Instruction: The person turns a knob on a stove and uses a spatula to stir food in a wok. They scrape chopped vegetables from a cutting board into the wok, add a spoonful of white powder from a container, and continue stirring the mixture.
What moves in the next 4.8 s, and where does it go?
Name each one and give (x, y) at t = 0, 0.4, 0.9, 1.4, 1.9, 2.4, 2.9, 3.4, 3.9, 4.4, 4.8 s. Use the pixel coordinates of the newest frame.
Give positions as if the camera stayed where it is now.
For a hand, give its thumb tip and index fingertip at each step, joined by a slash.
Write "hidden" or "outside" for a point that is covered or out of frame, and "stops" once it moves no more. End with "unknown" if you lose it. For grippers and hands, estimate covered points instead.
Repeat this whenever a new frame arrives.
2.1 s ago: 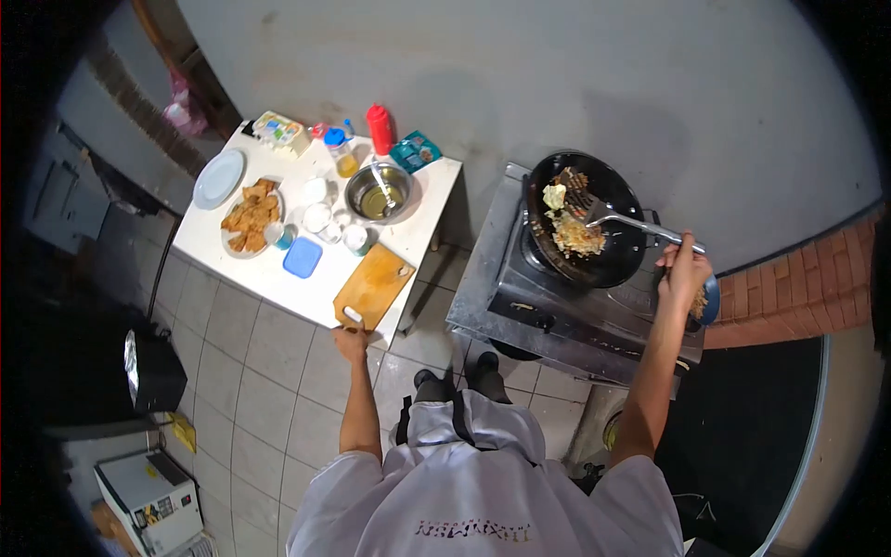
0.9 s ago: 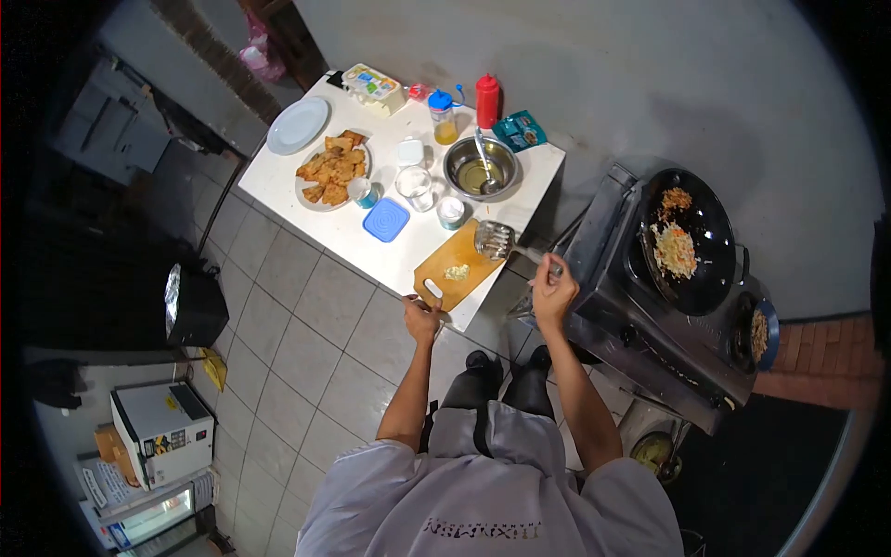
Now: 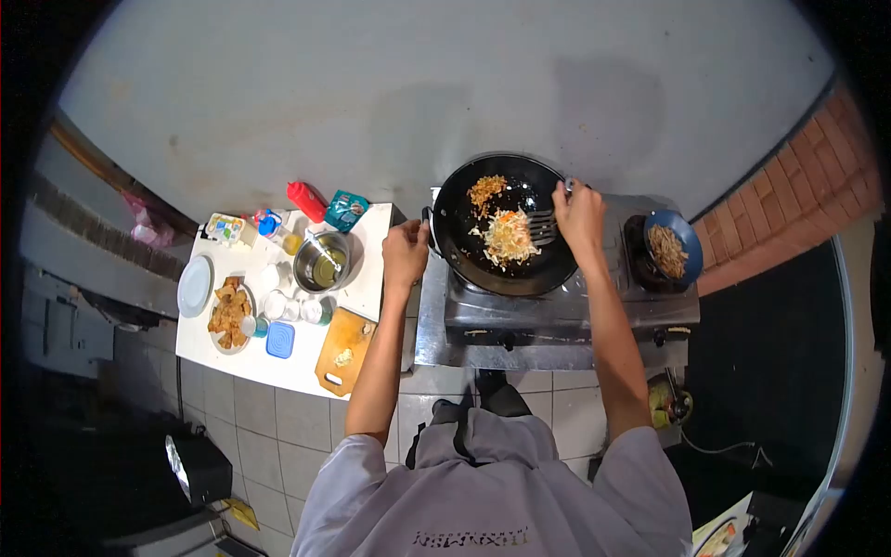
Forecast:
metal slotted spatula: (551, 220) (538, 211) (556, 196) (509, 202) (528, 212) (531, 216) (537, 230) (532, 196) (522, 212) (530, 205) (519, 207)
left hand: (426, 219)/(420, 219) (402, 215)/(398, 220) (415, 217)/(410, 226) (394, 224)/(395, 231) (421, 218)/(417, 225) (422, 216)/(415, 224) (422, 218)/(415, 224) (417, 214)/(412, 221) (422, 218)/(417, 223) stops
right hand: (558, 179)/(567, 189) (543, 171)/(553, 181) (568, 161)/(576, 173) (518, 164)/(529, 175) (540, 175)/(551, 186) (540, 188)/(546, 189) (546, 231)/(544, 219) (548, 158)/(555, 169) (529, 179)/(537, 183) (543, 174)/(553, 183) (533, 170)/(543, 180)

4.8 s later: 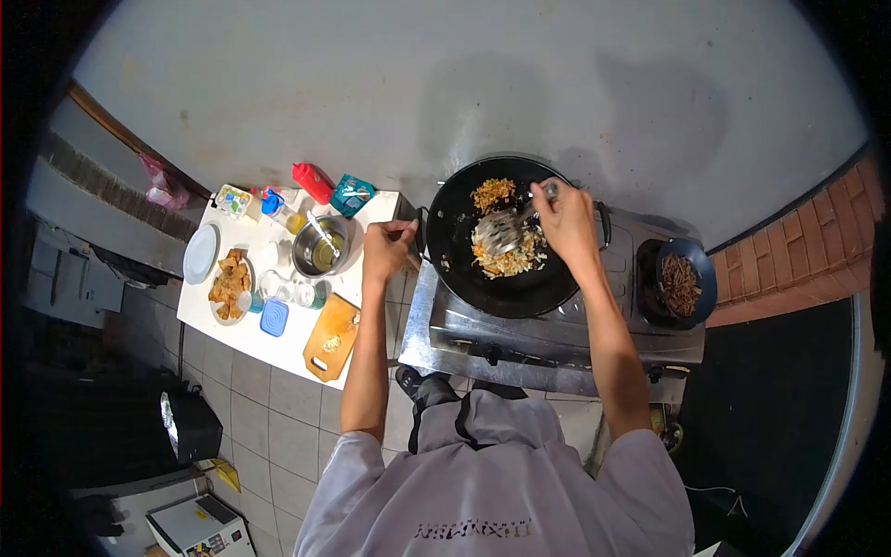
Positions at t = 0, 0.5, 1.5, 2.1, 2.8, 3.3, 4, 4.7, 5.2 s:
metal slotted spatula: (515, 221) (535, 232) (501, 249) (516, 212) (500, 206) (511, 219) (514, 251) (566, 252) (563, 250)
right hand: (535, 182)/(548, 194) (561, 188)/(569, 203) (507, 227)/(513, 224) (531, 179)/(541, 181) (507, 209)/(508, 193) (521, 219)/(522, 204) (524, 260)/(524, 243) (580, 258)/(582, 245) (570, 201)/(581, 205)

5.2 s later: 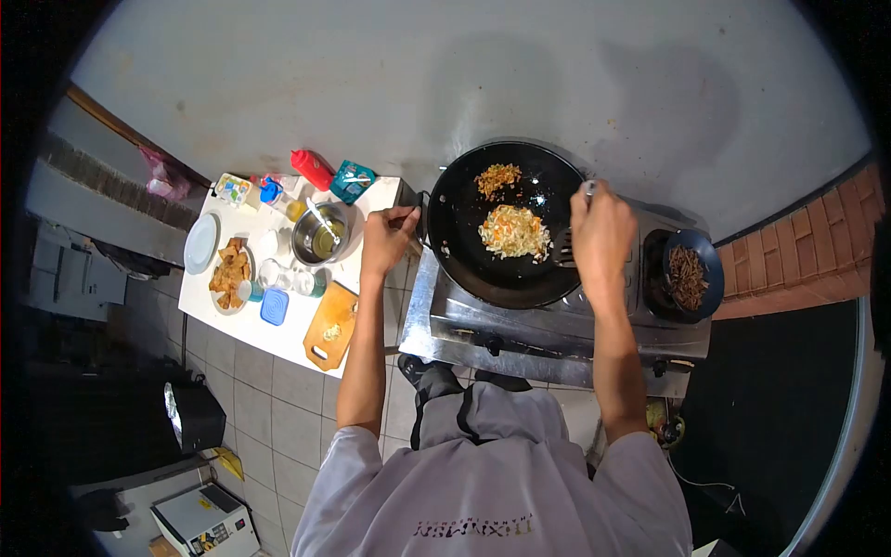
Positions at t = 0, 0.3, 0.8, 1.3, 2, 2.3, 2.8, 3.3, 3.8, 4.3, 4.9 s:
metal slotted spatula: (568, 240) (560, 238) (553, 228) (536, 200) (556, 215) (548, 232) (542, 215) (573, 219) (602, 273) (599, 272) (612, 257)
left hand: (419, 208)/(412, 206) (417, 208)/(412, 209) (416, 205)/(412, 207) (417, 206)/(412, 206) (418, 205)/(413, 206) (418, 205)/(413, 207) (417, 206)/(413, 206) (418, 208)/(412, 207) (416, 204)/(412, 207) (417, 216)/(412, 208) (334, 369)/(336, 360)
right hand: (577, 188)/(588, 193) (569, 184)/(582, 187) (566, 184)/(574, 189) (551, 179)/(558, 178) (588, 192)/(587, 200) (597, 201)/(592, 218) (588, 197)/(584, 209) (623, 228)/(618, 220) (645, 312)/(649, 294) (636, 311)/(643, 293) (393, 366)/(402, 375)

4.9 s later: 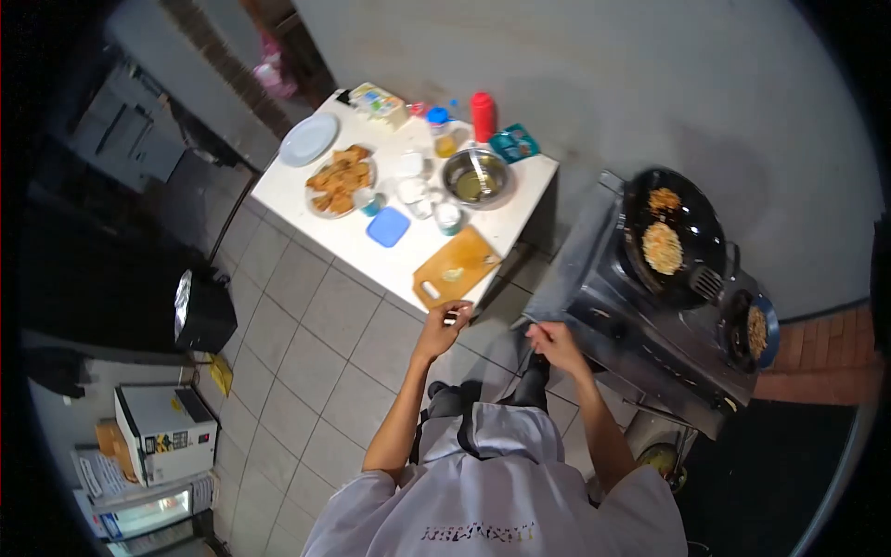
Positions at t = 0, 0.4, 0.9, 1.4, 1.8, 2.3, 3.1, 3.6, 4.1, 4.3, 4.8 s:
wooden cutting board: (457, 269) (453, 271) (442, 295) (283, 252) (208, 200) (214, 130) (259, 41) stops
pale cabbage scrap: (452, 274) (452, 274) (444, 301) (288, 256) (212, 200) (216, 130) (258, 44) stops
left hand: (471, 307)/(473, 299) (421, 293)/(409, 270) (419, 316)/(407, 300) (284, 289)/(280, 273) (212, 227)/(212, 224) (211, 149)/(216, 146) (253, 73)/(253, 68) (259, 71)/(261, 67) (256, 61)/(258, 60) (257, 54)/(257, 53) (257, 50)/(257, 48)
right hand: (531, 324)/(532, 336) (458, 294)/(460, 300) (452, 323)/(462, 323) (304, 277)/(310, 269) (230, 209)/(234, 205) (224, 139)/(232, 132) (261, 48)/(263, 44) stops

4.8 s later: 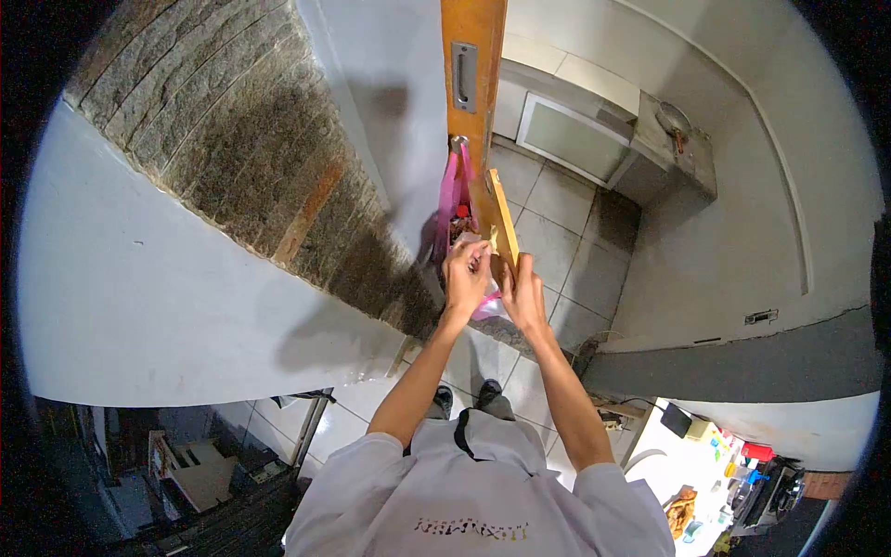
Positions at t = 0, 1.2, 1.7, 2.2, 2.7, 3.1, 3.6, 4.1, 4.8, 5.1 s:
wooden cutting board: (501, 223) (623, 470) outside outside outside (712, 536) (701, 526) (718, 533) stops
left hand: (489, 247)/(487, 239) (597, 412)/(578, 421) outside outside (685, 555)/(685, 548) (690, 553)/(698, 535) (681, 544)/(687, 531) (783, 510)/(777, 511) (787, 493)/(784, 489) (788, 495)/(785, 491)
right hand: (506, 266)/(517, 258) (618, 490)/(618, 481) outside outside outside (694, 547)/(692, 544) (750, 534)/(747, 535) (777, 507)/(783, 500) (795, 513)/(799, 509) (804, 496)/(804, 495)

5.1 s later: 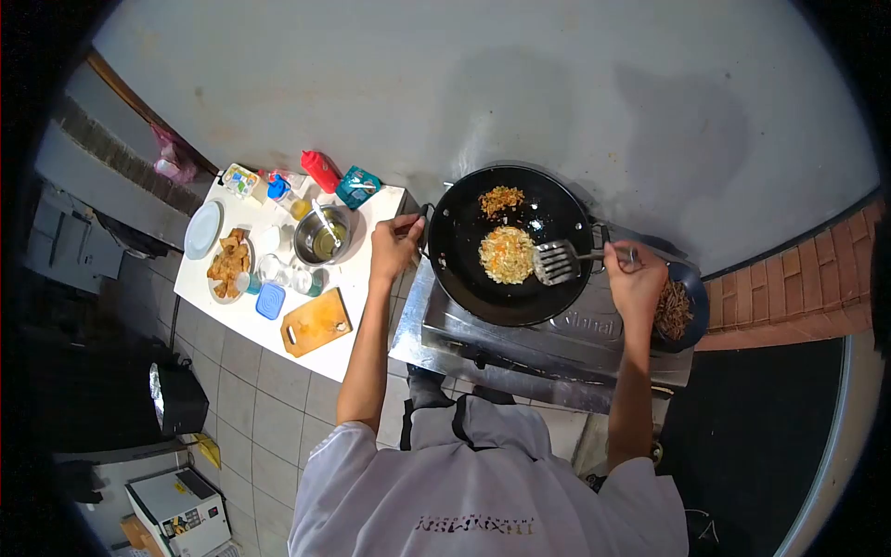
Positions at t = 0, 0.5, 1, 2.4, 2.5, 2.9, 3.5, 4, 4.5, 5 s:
metal slotted spatula: (576, 259) (532, 240) (498, 240) (520, 215) (511, 226) (551, 238) (527, 242) (510, 238) (535, 231) (546, 231)
right hand: (604, 245)/(612, 248) (555, 201)/(567, 218) (519, 218)/(527, 225) (534, 207)/(541, 201) (522, 223)/(528, 213) (557, 222)/(566, 219) (551, 221)/(558, 226) (537, 223)/(542, 224) (553, 211)/(560, 219) (570, 217)/(579, 223)

